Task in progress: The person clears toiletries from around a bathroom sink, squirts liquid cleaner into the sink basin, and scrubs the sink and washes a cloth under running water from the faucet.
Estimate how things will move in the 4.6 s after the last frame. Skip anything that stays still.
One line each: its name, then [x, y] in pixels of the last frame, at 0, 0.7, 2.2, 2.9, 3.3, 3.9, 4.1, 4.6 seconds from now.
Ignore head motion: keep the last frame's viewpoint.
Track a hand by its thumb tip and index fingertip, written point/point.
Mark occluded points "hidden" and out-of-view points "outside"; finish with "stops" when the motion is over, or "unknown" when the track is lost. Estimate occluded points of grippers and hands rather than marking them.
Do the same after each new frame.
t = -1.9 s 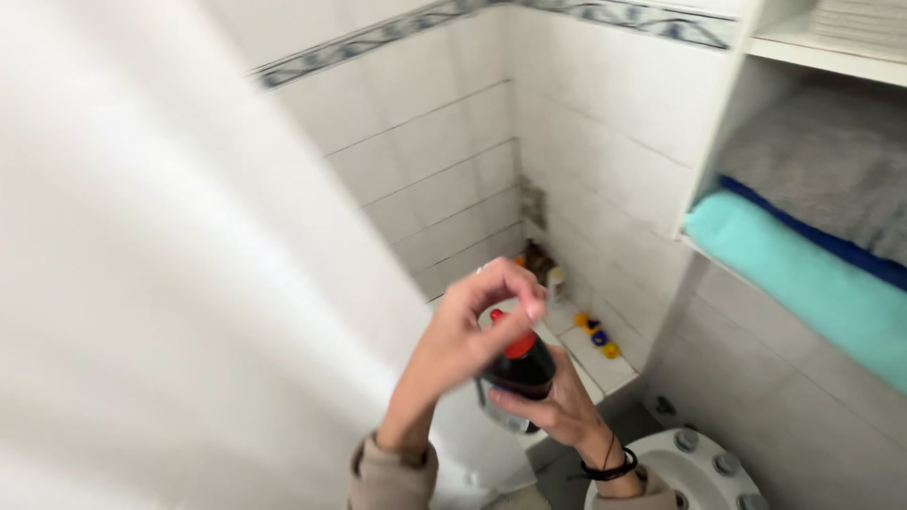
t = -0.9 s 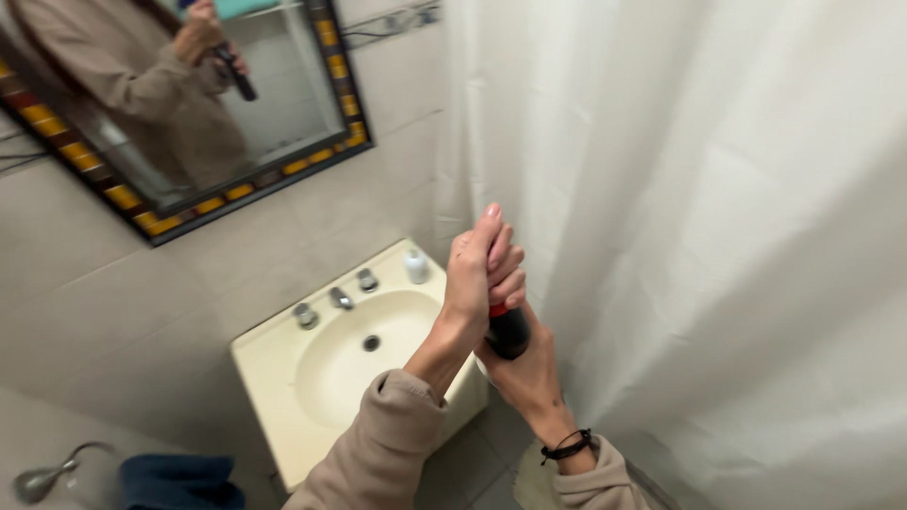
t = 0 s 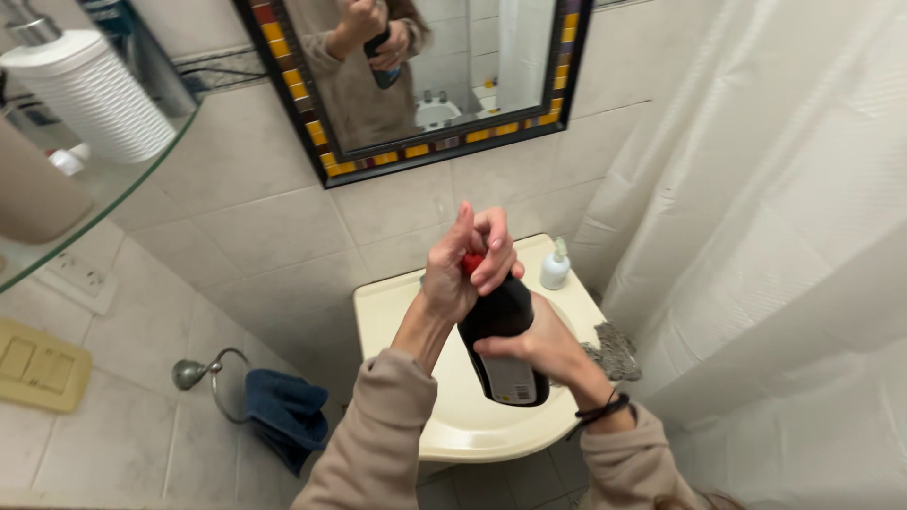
black cleaner bottle: [503, 337] [468, 320] [458, 378] [447, 353] [436, 343] [464, 280] [464, 287] [470, 294]
red bottle cap: [473, 265] hidden [419, 299] hidden hidden [439, 257] [436, 257] [419, 252]
left hand: [461, 198]/[488, 249] [404, 170]/[419, 229] [403, 239]/[431, 300] [394, 225]/[408, 285] [397, 215]/[405, 274] [451, 265]/[440, 235] [448, 265]/[442, 234] [431, 251]/[421, 238]
right hand: [484, 349]/[484, 309] [464, 342]/[454, 298] [464, 368]/[437, 343] [423, 382]/[437, 308] [406, 363]/[448, 302] [424, 306]/[478, 257] [421, 310]/[479, 260] [431, 322]/[488, 269]

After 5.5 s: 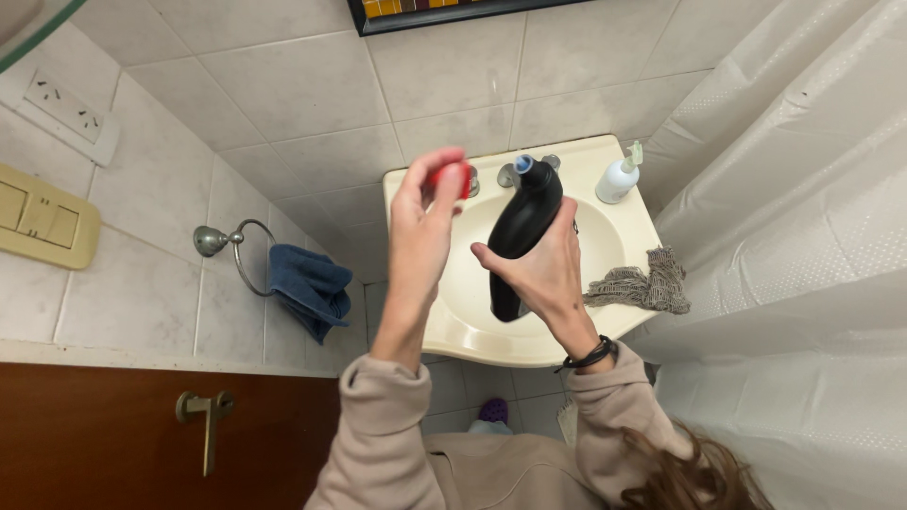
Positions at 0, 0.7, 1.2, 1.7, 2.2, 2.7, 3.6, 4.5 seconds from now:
black cleaner bottle: [523, 234] [555, 273] [570, 314] [571, 310] [612, 300] [605, 268] [551, 238] [560, 239]
red bottle cap: [452, 178] [506, 279] [465, 279] [448, 266] [459, 250] [491, 206] [549, 189] [556, 178]
left hand: [465, 176]/[467, 160] [525, 266]/[519, 271] [453, 257]/[467, 269] [431, 251]/[449, 258] [448, 240]/[459, 240] [501, 209]/[491, 194] [556, 180]/[547, 181] [571, 185]/[575, 165]
right hand: [477, 249]/[543, 204] [540, 248]/[553, 239] [542, 296]/[554, 277] [548, 304]/[566, 269] [591, 279]/[636, 266] [585, 260]/[627, 241] [535, 240]/[567, 211] [540, 238]/[579, 212]

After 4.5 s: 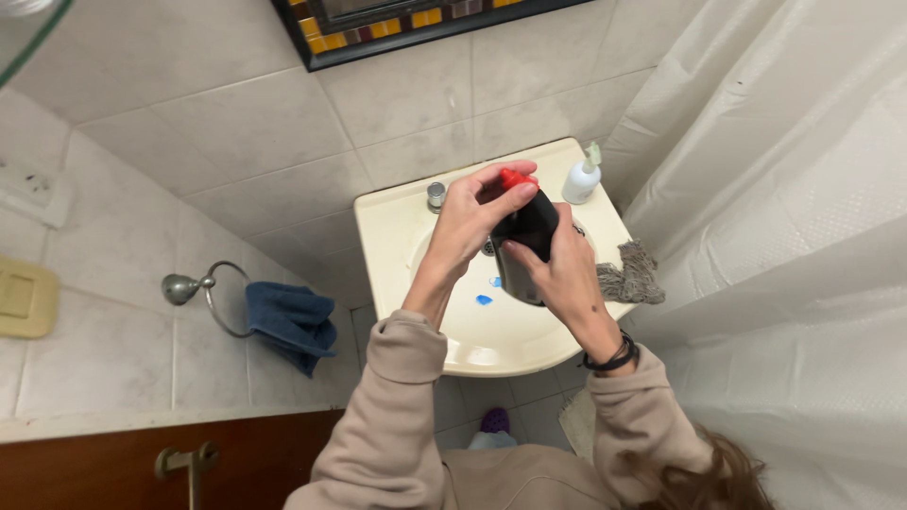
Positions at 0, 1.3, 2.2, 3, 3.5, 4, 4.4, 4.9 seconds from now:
black cleaner bottle: [527, 241] outside outside outside outside outside outside hidden
red bottle cap: [514, 183] outside outside outside outside outside outside hidden
left hand: [529, 188]/[532, 168] outside outside outside outside outside [765, 378]/[748, 378] [545, 284]/[539, 281]
right hand: [508, 242]/[543, 212] outside outside outside outside outside outside [613, 229]/[614, 231]

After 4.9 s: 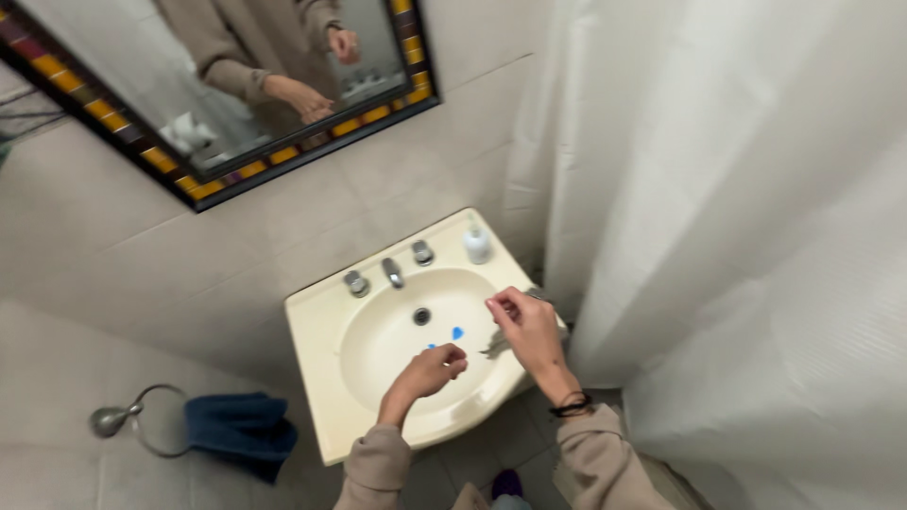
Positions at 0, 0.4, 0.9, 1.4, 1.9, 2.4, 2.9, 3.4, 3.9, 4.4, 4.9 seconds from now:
gray cleaning cloth: [522, 323] [522, 323] [522, 323] [522, 323] [530, 331] [485, 314] [425, 300] [420, 306] [421, 306] [422, 313] [416, 326]
left hand: [464, 363]/[462, 359] [385, 321]/[382, 314] [365, 289]/[355, 275] [375, 284]/[359, 279] [385, 308]/[362, 315] [466, 333]/[470, 346] [410, 316]/[409, 307] [420, 304]/[421, 298] [417, 304]/[425, 305] [422, 298]/[432, 306] [405, 333]/[395, 338]
right hand: [491, 302]/[496, 303] [418, 290]/[424, 293] [449, 269]/[456, 274] [478, 258]/[485, 263] [545, 302]/[549, 292] [481, 307]/[479, 311] [451, 293]/[454, 293] [430, 305]/[431, 302] [436, 296]/[434, 299] [436, 296]/[434, 308] [436, 316]/[447, 318]

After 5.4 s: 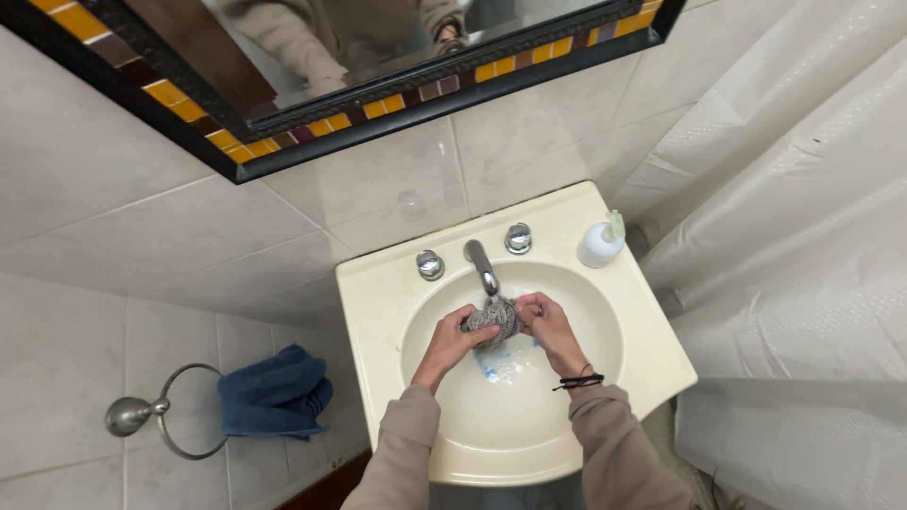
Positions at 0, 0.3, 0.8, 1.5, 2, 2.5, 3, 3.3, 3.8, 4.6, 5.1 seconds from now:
gray cleaning cloth: [492, 322] [517, 365] [582, 374] [640, 343] [627, 391] [546, 442] [452, 430] [413, 392] [414, 436] [626, 383] [647, 310]
left hand: [498, 335]/[487, 326] [516, 359]/[513, 343] [592, 389]/[596, 367] [647, 371]/[657, 349] [631, 419]/[643, 395] [537, 461]/[553, 443] [458, 461]/[459, 442] [418, 414]/[417, 398] [423, 467]/[429, 454] [634, 406]/[641, 381] [656, 325]/[658, 301]
right hand: [518, 309]/[515, 306] [558, 321]/[560, 320] [643, 341]/[643, 334] [671, 379]/[672, 333] [649, 408]/[649, 351] [624, 415]/[611, 371] [580, 440]/[576, 394] [577, 442]/[575, 397] [577, 438]/[581, 394] [683, 373]/[671, 355] [711, 344]/[698, 324]

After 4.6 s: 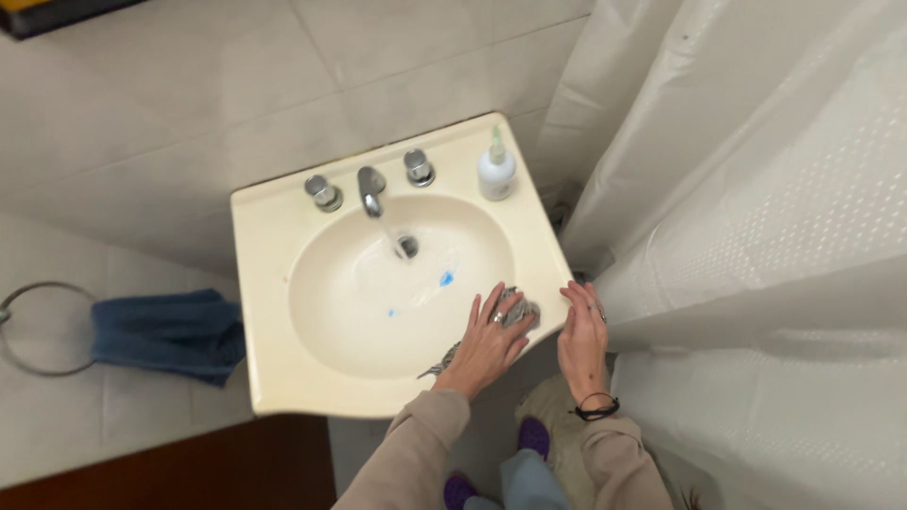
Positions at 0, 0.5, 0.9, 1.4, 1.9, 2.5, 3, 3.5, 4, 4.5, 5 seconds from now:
gray cleaning cloth: [507, 313] [535, 245] [534, 340] [346, 344] [374, 349] [282, 315] [268, 209] [264, 246] [289, 353] [454, 377] [473, 279]
left hand: [524, 343]/[533, 317] [557, 265]/[560, 240] [532, 379]/[555, 351] [367, 357]/[373, 349] [396, 367]/[395, 351] [300, 335]/[310, 313] [291, 223]/[295, 201] [269, 266]/[274, 247] [304, 369]/[304, 348] [497, 398]/[494, 370] [482, 282]/[479, 263]
right hand: [574, 309]/[563, 291] [606, 282]/[596, 262] [565, 287]/[554, 272] [475, 331]/[465, 319] [482, 329]/[471, 319] [447, 331]/[437, 320] [419, 327]/[408, 314] [416, 329]/[405, 317] [422, 340]/[407, 331] [480, 309]/[462, 301] [508, 270]/[495, 258]

